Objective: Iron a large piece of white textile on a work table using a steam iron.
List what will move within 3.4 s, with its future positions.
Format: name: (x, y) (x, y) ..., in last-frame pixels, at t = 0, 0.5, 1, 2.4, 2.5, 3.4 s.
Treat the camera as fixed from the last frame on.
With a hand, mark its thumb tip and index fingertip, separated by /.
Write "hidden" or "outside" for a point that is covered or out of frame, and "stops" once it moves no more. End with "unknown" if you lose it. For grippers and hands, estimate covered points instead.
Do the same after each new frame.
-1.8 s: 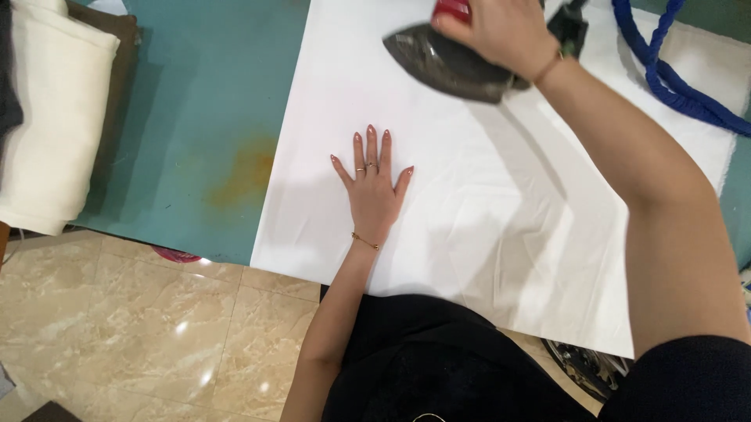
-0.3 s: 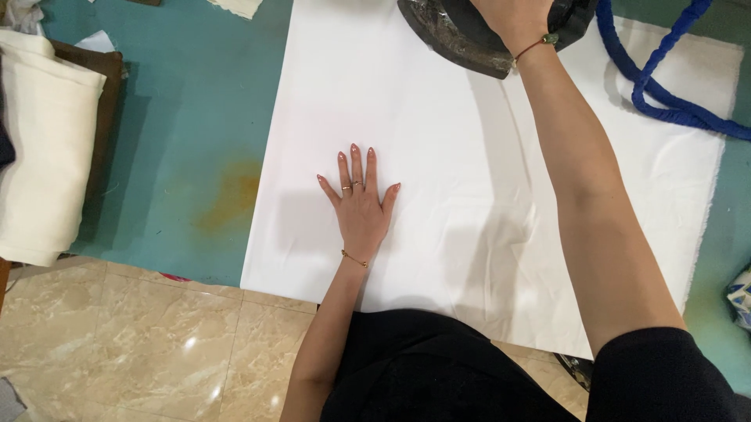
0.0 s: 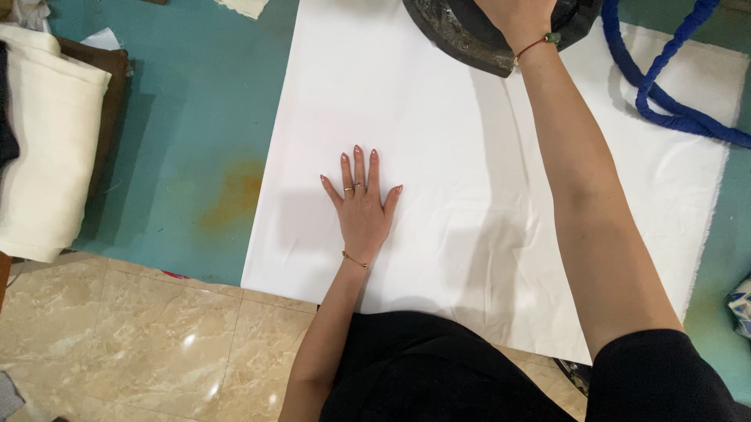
left hand: (400, 186)/(374, 153) (429, 200)/(406, 163) (440, 205)/(423, 168) stops

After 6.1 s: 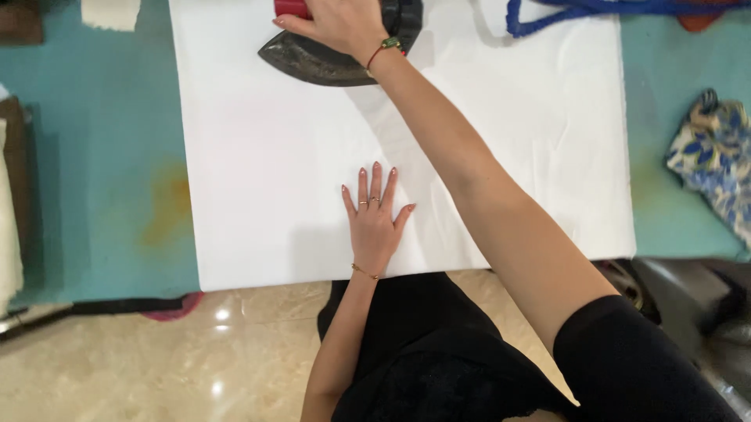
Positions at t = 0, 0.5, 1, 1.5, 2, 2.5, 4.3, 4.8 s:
steam iron with red handle: hidden hidden (371, 43) (435, 108) (448, 106) (444, 63) outside outside
left hand: (413, 205)/(393, 170) (406, 191)/(376, 161) (403, 182)/(371, 156) (403, 178)/(359, 155) (374, 160)/(333, 141) (331, 134)/(292, 117) (414, 120)/(390, 86) (413, 117)/(387, 83)

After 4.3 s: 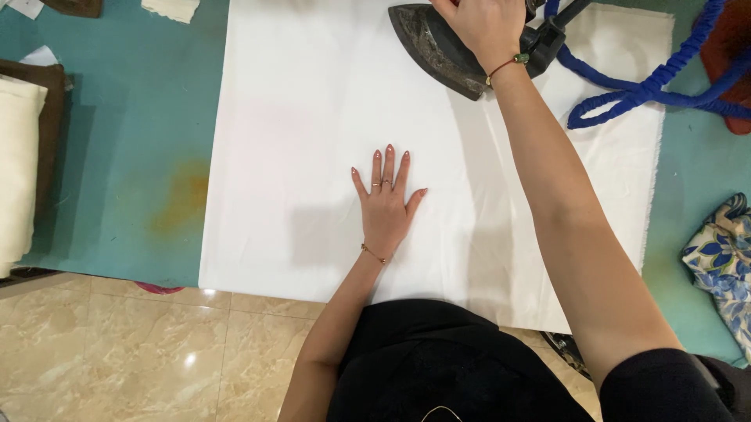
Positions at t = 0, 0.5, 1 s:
steam iron with red handle: (464, 45) (465, 36) (466, 27)

